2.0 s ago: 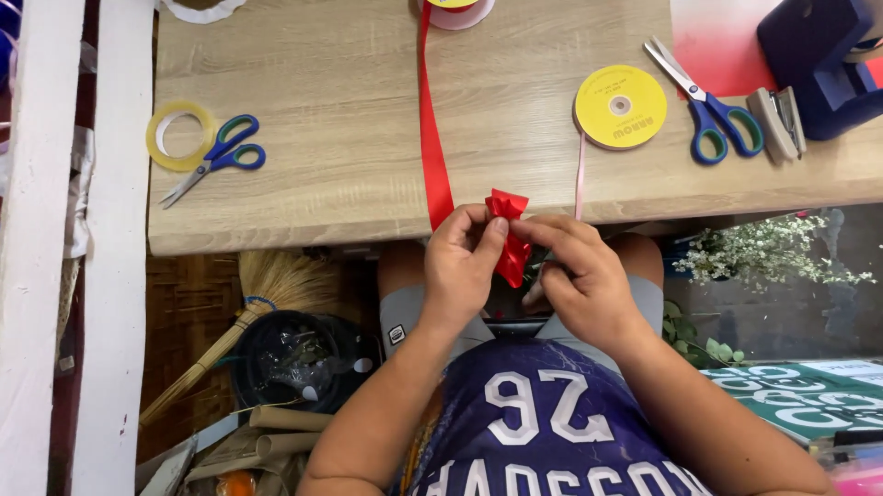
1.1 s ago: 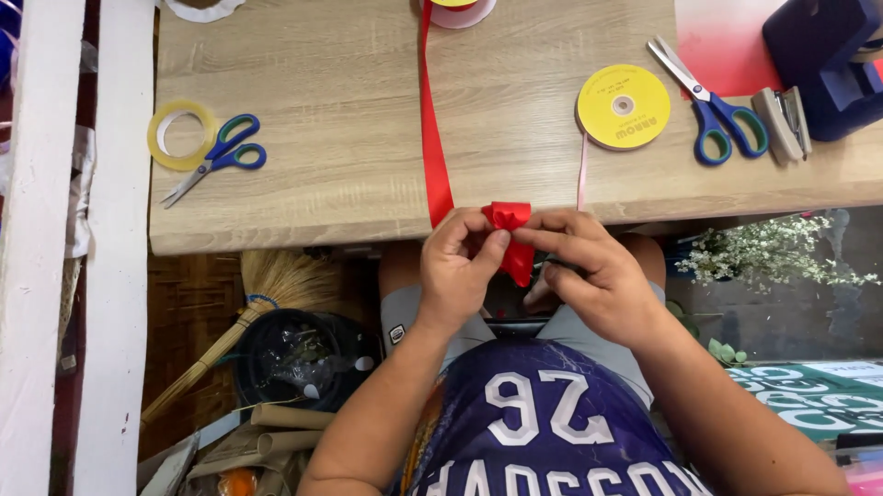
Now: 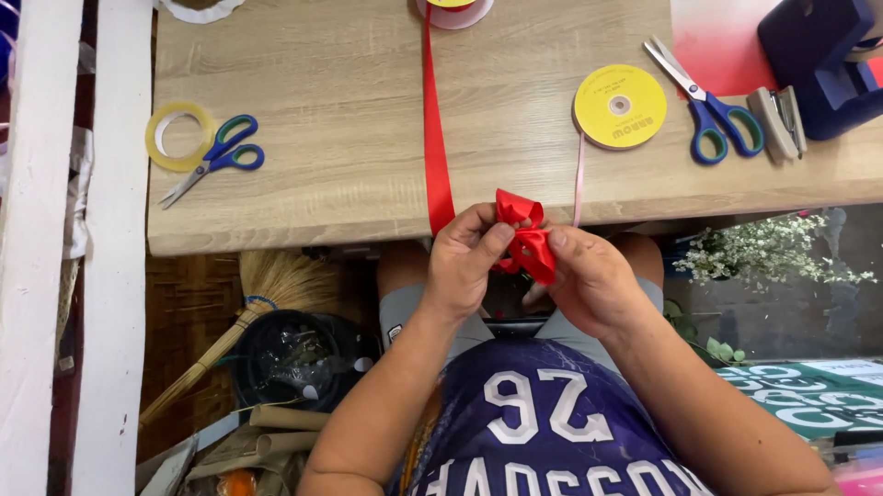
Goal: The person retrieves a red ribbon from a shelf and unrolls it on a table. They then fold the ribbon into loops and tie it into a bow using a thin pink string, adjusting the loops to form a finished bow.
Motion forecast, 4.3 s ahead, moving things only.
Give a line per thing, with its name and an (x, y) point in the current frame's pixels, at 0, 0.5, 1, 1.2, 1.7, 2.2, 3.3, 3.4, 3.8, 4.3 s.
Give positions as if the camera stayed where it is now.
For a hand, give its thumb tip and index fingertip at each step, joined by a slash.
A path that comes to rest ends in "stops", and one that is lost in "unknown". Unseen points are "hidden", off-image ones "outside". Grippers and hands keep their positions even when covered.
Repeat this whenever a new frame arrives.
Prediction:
red satin ribbon: (524, 238) (518, 257) (487, 270) (488, 275) (495, 267) (480, 225) (506, 213) stops
left hand: (516, 224)/(519, 222) (511, 250)/(508, 247) (475, 273)/(478, 272) (471, 277)/(472, 277) (472, 275)/(475, 274) (471, 221)/(475, 221) (496, 225)/(494, 228) (496, 223)/(494, 227) (494, 221)/(487, 226) (491, 221)/(483, 228)
right hand: (554, 241)/(530, 257) (581, 220)/(541, 185) (534, 258)/(490, 248) (538, 284)/(505, 282) (585, 212)/(561, 223) (534, 210)/(537, 197) (520, 212)/(524, 203) (518, 215)/(523, 204) (506, 231)/(514, 218) (499, 227)/(506, 222)

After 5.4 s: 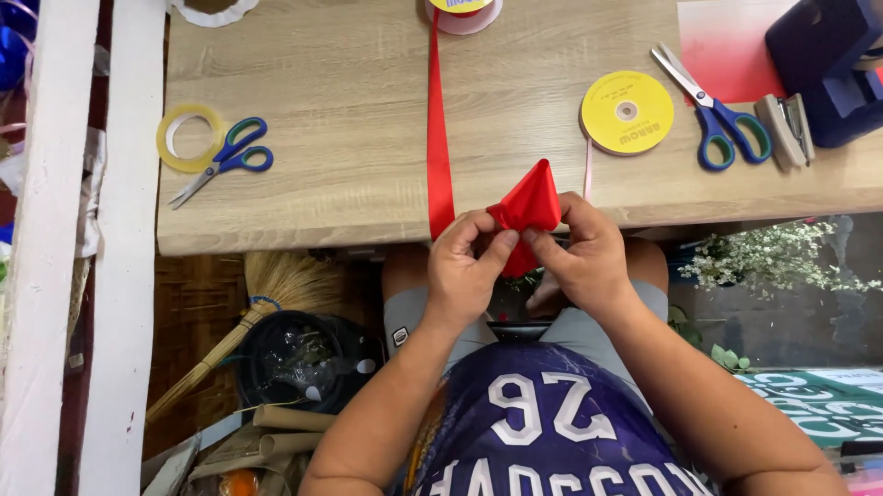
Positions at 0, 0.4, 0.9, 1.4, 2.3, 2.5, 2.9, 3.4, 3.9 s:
left hand: (513, 231)/(501, 236) (517, 239)/(503, 241) (512, 233)/(506, 241) (520, 238)/(509, 245) (518, 239)/(513, 242) (519, 237)/(518, 241) (520, 234)/(518, 239) (508, 230)/(498, 238) (495, 227)/(502, 232)
right hand: (516, 243)/(522, 233) (520, 242)/(527, 229) (532, 243)/(540, 227) (528, 246)/(538, 229) (531, 240)/(539, 225) (528, 237)/(538, 225) (526, 237)/(542, 235) (528, 259)/(525, 235) (531, 272)/(520, 234)

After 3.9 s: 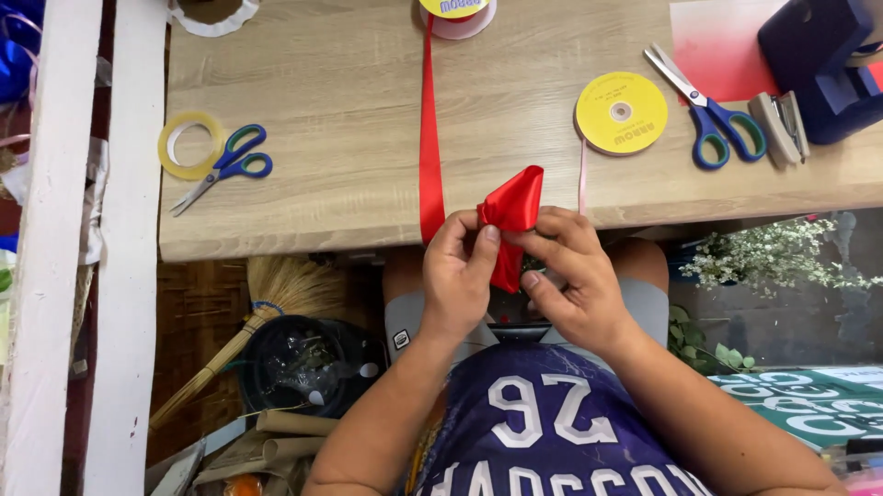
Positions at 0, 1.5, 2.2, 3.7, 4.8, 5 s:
red satin ribbon: (510, 220) (510, 222) (524, 239) (510, 232) (420, 187) (391, 200)
left hand: (490, 227)/(497, 233) (501, 236)/(494, 241) (513, 248)/(500, 251) (504, 237)/(513, 240) (396, 174)/(400, 168) (368, 183)/(379, 171)
right hand: (525, 271)/(514, 234) (524, 281)/(511, 240) (583, 232)/(535, 235) (533, 200)/(510, 149) (556, 290)/(547, 282) (598, 286)/(580, 282)

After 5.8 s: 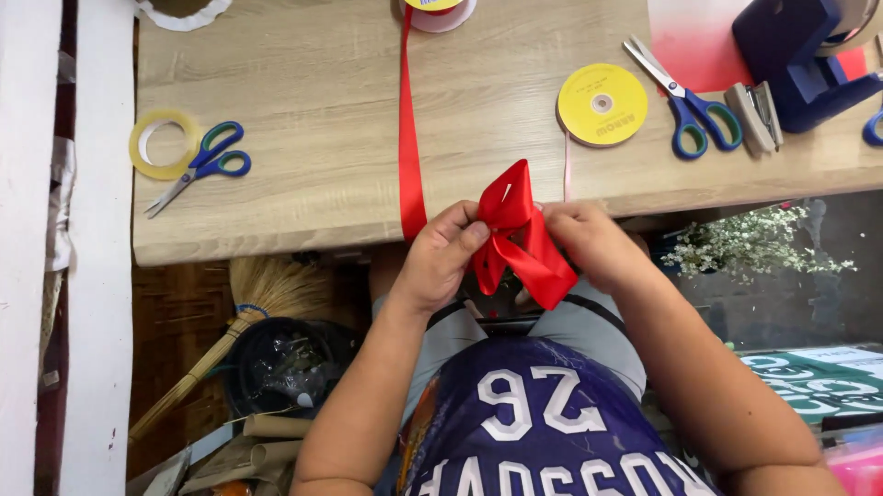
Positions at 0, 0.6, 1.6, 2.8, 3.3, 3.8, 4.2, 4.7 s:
red satin ribbon: (512, 231) (507, 227) (503, 219) (511, 218) (507, 212) (504, 209) (513, 213) (523, 222)
left hand: (487, 224)/(499, 218) (479, 217)/(486, 218) (480, 204)/(485, 204) (497, 214)/(495, 216) (491, 214)/(492, 219) (492, 212)/(489, 220) (500, 218)/(495, 221) (509, 226)/(505, 228)
right hand: (532, 219)/(522, 229) (547, 218)/(541, 208) (513, 229)/(511, 219) (513, 232)/(512, 217) (497, 227)/(507, 220) (510, 219)/(513, 216) (520, 228)/(522, 228) (528, 229)/(534, 220)

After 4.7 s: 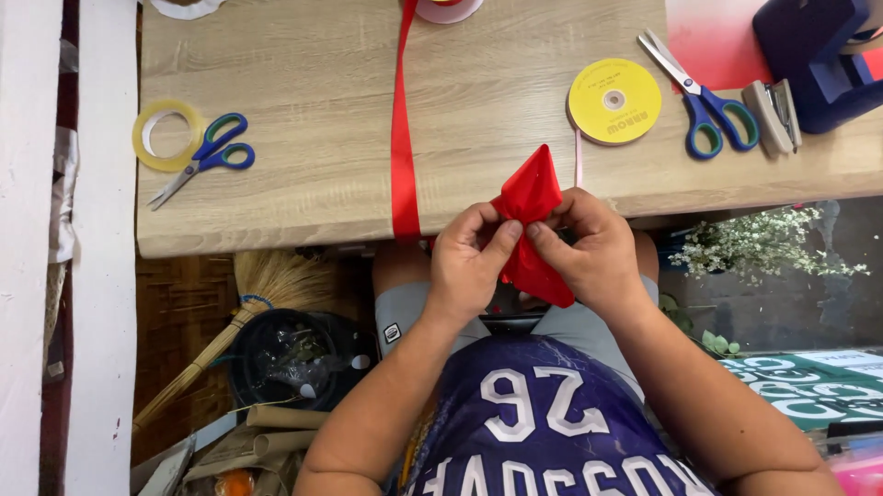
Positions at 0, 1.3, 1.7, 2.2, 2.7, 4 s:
red satin ribbon: (530, 220) (532, 220) (528, 217) (522, 215) (505, 209) (508, 220)
left hand: (515, 225)/(511, 227) (524, 226)/(520, 234) (518, 224)/(515, 235) (520, 225)/(512, 229) (494, 217)/(489, 222) (505, 228)/(497, 228)
right hand: (535, 228)/(541, 219) (535, 230)/(549, 226) (531, 222)/(547, 224) (531, 231)/(547, 223) (525, 260)/(510, 221) (538, 259)/(514, 225)

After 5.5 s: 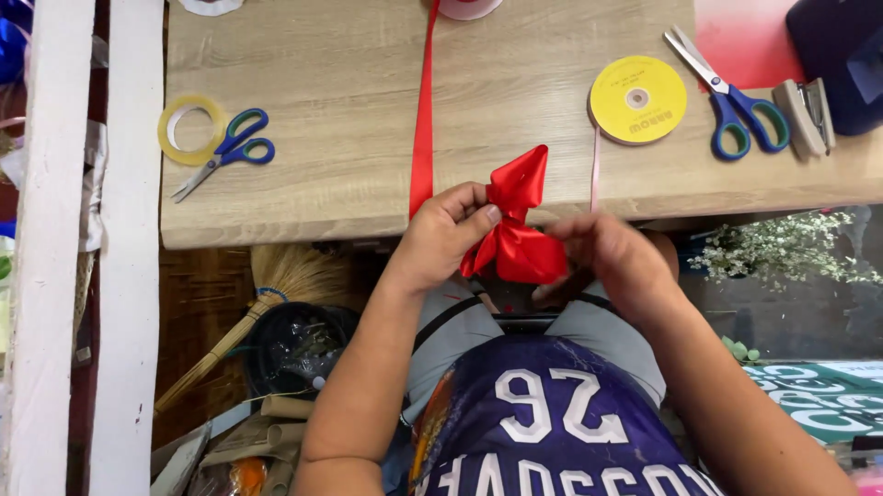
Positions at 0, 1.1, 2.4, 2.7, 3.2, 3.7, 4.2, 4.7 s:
red satin ribbon: (513, 223) (506, 237) (539, 218) (538, 214) (524, 219) (524, 214) (524, 214) (516, 220)
left hand: (505, 211)/(508, 209) (488, 231)/(503, 226) (524, 220)/(527, 227) (519, 219)/(521, 222) (507, 217)/(510, 221) (511, 215)/(513, 220) (511, 215)/(513, 222) (499, 218)/(498, 220)
right hand: (595, 250)/(551, 235) (690, 179)/(687, 182) (569, 183)/(569, 206) (571, 191)/(565, 206) (572, 197)/(572, 187) (540, 216)/(537, 212) (540, 211)/(536, 202) (596, 178)/(592, 157)

